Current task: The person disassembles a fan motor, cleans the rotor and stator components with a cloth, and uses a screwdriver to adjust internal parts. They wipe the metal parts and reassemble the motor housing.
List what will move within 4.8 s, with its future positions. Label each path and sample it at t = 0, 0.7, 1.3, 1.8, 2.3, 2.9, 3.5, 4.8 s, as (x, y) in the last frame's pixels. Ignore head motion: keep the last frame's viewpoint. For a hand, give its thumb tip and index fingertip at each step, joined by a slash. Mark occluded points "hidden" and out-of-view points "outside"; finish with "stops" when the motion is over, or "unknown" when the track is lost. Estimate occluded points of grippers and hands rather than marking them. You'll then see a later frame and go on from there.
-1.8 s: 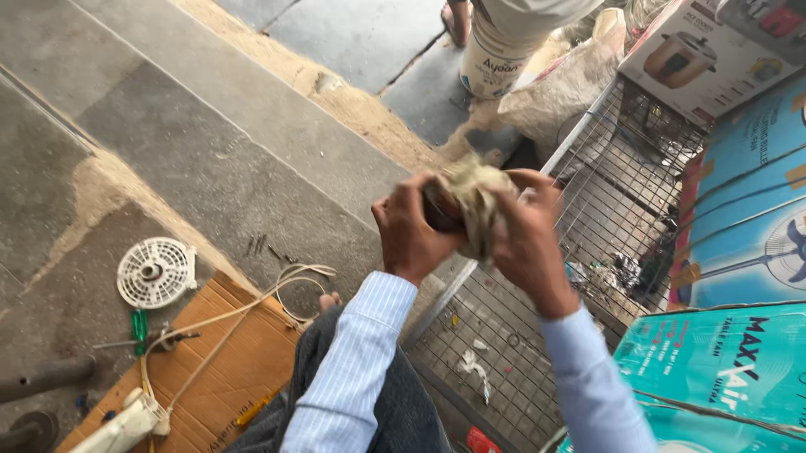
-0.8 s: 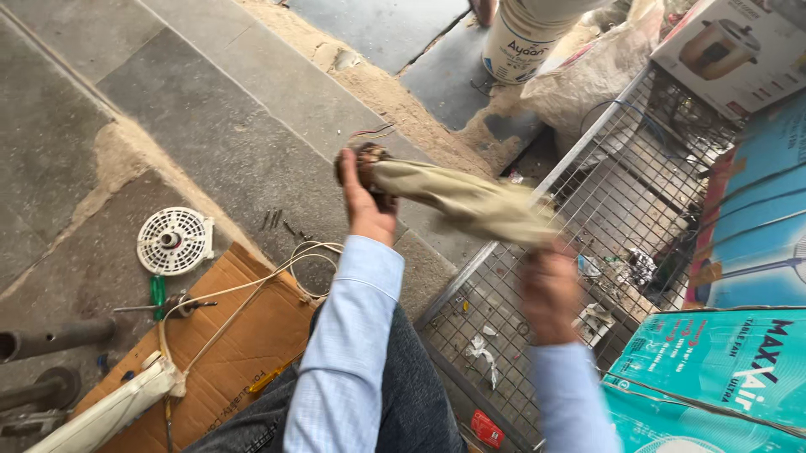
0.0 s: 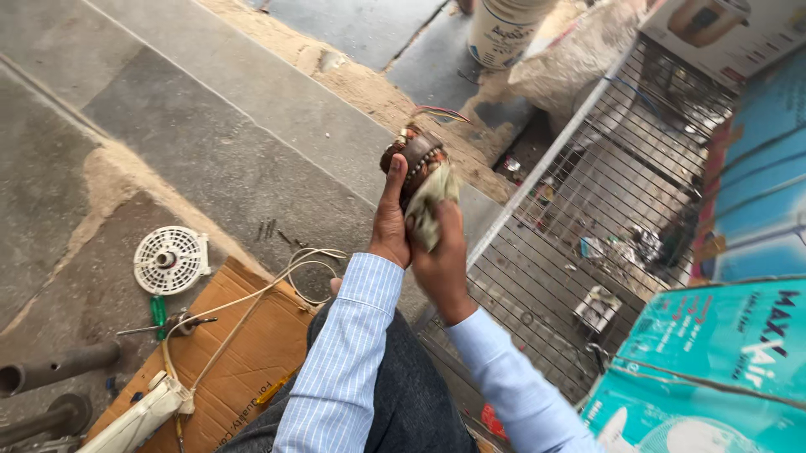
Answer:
pale green cloth rag: (431, 204) (571, 280) (630, 305) stops
motor stator with copper windings: (413, 161) (409, 169) outside outside outside outside outside outside
round grey metal motor end cover: hidden hidden (162, 305) (162, 305) (162, 305) (162, 305) (154, 326) (159, 370)
left hand: (391, 159)/(424, 152) (442, 199)/(363, 132) (281, 416)/outside outside outside outside (149, 319)/(71, 340) (143, 414)/outside
right hand: (417, 225)/(435, 204) (599, 278)/(628, 253) unknown

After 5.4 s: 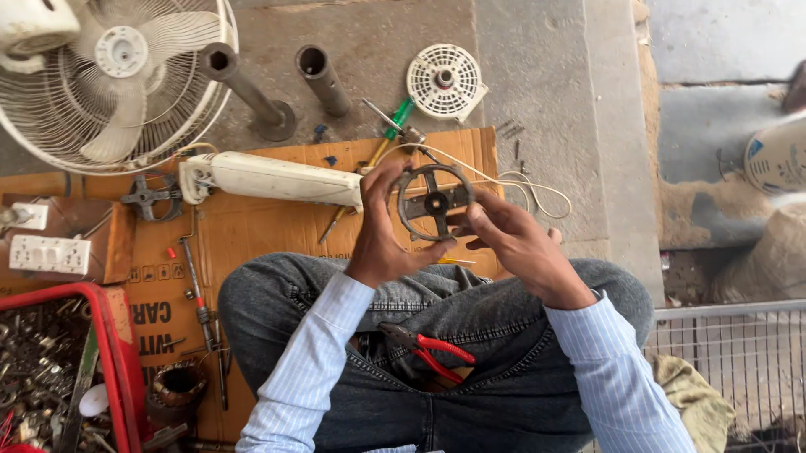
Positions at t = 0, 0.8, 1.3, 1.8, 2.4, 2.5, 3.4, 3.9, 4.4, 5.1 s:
pale green cloth rag: (690, 400) (678, 392) (574, 319) (365, 172) (376, 180) (382, 178) (427, 198) (462, 168) (460, 181) (431, 149)
round grey metal motor end cover: (435, 203) (387, 173) (381, 170) hidden hidden hidden (415, 220) (430, 177) (428, 169) (381, 185)
left hand: (451, 245)/(395, 170) (341, 168)/(393, 150) (345, 173)/(383, 149) (388, 213)/(396, 176) (406, 220)/(388, 164) (405, 221)/(386, 163) (411, 266)/(403, 190) (406, 209)/(418, 186) (364, 189)/(398, 171) (371, 211)/(361, 141)
right hand: (471, 211)/(453, 197) (647, 386)/(694, 385) unknown

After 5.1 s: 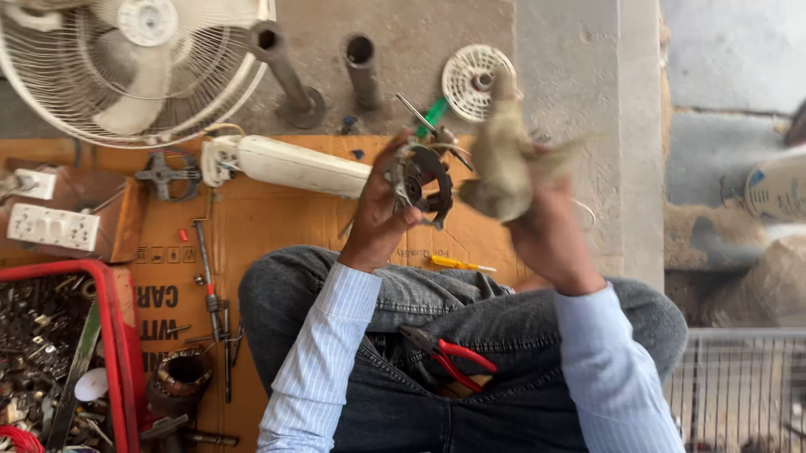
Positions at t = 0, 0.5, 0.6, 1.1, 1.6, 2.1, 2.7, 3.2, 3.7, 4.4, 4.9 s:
pale green cloth rag: (504, 157) (453, 195) (484, 199) (539, 107) (432, 44) (425, 42) stops
round grey metal motor end cover: (422, 184) (409, 185) (388, 155) (345, 182) (345, 173) (352, 174) (359, 192) (348, 176) (271, 185) (281, 179) (287, 177)
white plastic fan neck with cord: (292, 166) (292, 166) (292, 166) (292, 166) (292, 166) (292, 166) (292, 166) (292, 166) (292, 166) (349, 170) (323, 149)
small yellow tester screwdriver: (455, 263) (455, 263) (455, 263) (455, 263) (455, 263) (455, 263) (443, 262) (458, 257) (462, 236) stops
left hand: (412, 210)/(401, 135) (420, 205)/(410, 142) (396, 172)/(379, 122) (278, 181)/(320, 136) (284, 170)/(328, 128) (291, 175)/(335, 132) (288, 190)/(342, 134) (280, 178)/(329, 135) (212, 216)/(250, 158) (222, 205)/(258, 150) (227, 200)/(264, 146)
right hand: (500, 204)/(501, 158) (484, 247)/(452, 220) (504, 221)/(487, 177) (533, 119)/(542, 76) (459, 75)/(447, 34) (449, 246)/(439, 236) (448, 271)/(439, 251) (450, 255)/(441, 232) (427, 220)/(430, 194) (407, 193)/(406, 153) (438, 118)/(430, 99)

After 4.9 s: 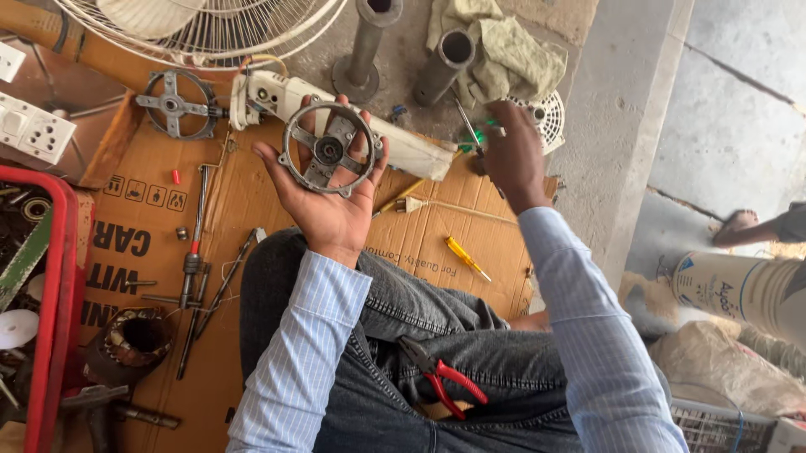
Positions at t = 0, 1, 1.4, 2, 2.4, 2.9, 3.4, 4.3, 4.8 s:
round grey metal motor end cover: (329, 148) (343, 150) (341, 146) (327, 143) (331, 145) (331, 147) (350, 145) (413, 171) (439, 190)
long green-handled screwdriver: (471, 143) (570, 92) (741, 150) (602, 116) (604, 128) (594, 123) (547, 95) (613, 193) (625, 231)
motor rotor with steel shaft: (481, 161) (481, 161) (481, 161) (605, 144) (602, 151) (601, 156) (551, 128) (489, 128) (489, 128)
left hand: (254, 153)/(311, 103) (266, 146)/(324, 103) (271, 142)/(327, 103) (277, 144)/(326, 112) (277, 146)/(334, 115) (286, 142)/(324, 117) (290, 135)/(338, 103) (348, 142)/(409, 121) (376, 155)/(441, 130)
right hand: (484, 134)/(484, 112) (621, 72)/(609, 67) (692, 180)/(693, 178) (602, 138)/(592, 141) (605, 151)/(594, 151) (604, 146)/(592, 148) (559, 125)/(543, 127) (573, 237)/(593, 185) (635, 242)/(601, 221)

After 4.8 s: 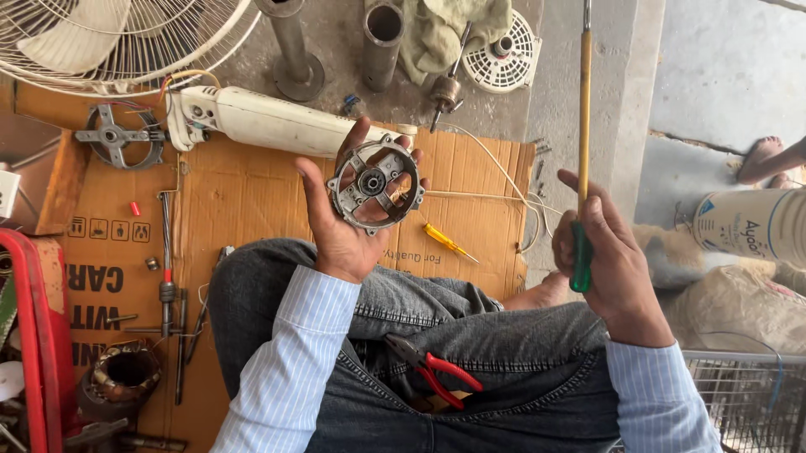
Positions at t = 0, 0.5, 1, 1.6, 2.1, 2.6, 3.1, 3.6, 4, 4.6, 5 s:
round grey metal motor end cover: (375, 184) (346, 176) (344, 169) (351, 171) (362, 180) (369, 183) (368, 187) (376, 199) (387, 203) (353, 177) (360, 187)
long green-handled screwdriver: (583, 189) (498, 215) (443, 226) (439, 232) (465, 238) (492, 197) (505, 178) (508, 198) (521, 180) (446, 286) (436, 293)
left hand: (293, 164)/(365, 119) (268, 174)/(326, 119) (271, 179)/(323, 120) (281, 171)/(329, 119) (316, 178)/(347, 122) (331, 165)/(372, 125) (330, 169)/(379, 136) (343, 170)/(394, 158) (347, 170)/(403, 157) (304, 171)/(338, 129) (314, 184)/(348, 133)
right hand: (596, 198)/(559, 182) (535, 251)/(520, 213) (489, 270)/(473, 229) (476, 274)/(463, 237) (494, 270)/(484, 241) (549, 217)/(534, 208) (571, 191)/(545, 169) (562, 203)/(539, 192) (576, 180)/(558, 170) (471, 342)/(464, 295) (460, 346)/(451, 300)

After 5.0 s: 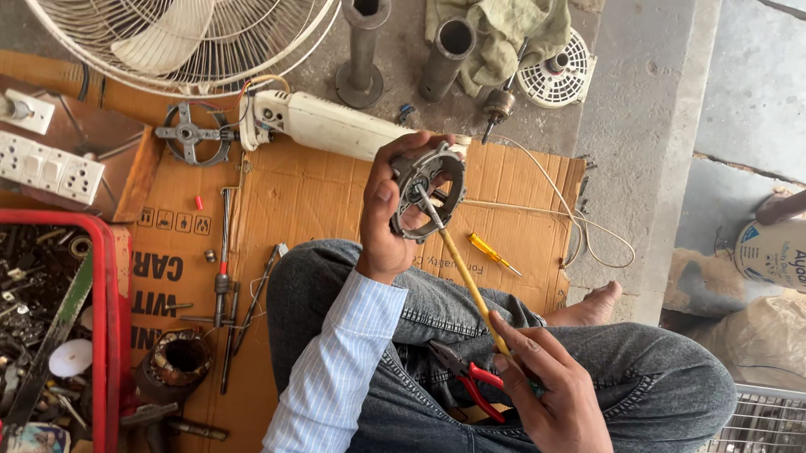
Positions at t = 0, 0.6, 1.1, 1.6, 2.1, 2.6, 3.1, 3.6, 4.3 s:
round grey metal motor end cover: (427, 191) (438, 193) (435, 195) (432, 196) (436, 199) (439, 203) (432, 192) (444, 206) (460, 225)
long green-handled screwdriver: (481, 306) (459, 293) (484, 279) (509, 268) (522, 268) (528, 265) (516, 268) (537, 270) (589, 223)
left hand: (386, 183)/(420, 136) (405, 189)/(429, 145) (415, 196)/(429, 153) (416, 197)/(425, 156) (422, 198)/(431, 160) (429, 198)/(438, 165) (406, 179)/(428, 150) (407, 165)/(453, 140) (452, 191)/(491, 189)
right hand: (499, 363)/(496, 315) (480, 358)/(477, 319) (520, 347)/(506, 312) (556, 327)/(532, 293) (572, 321)/(545, 280) (584, 318)/(552, 278) (561, 326)/(536, 283) (593, 332)/(570, 291) (662, 235)/(640, 220)

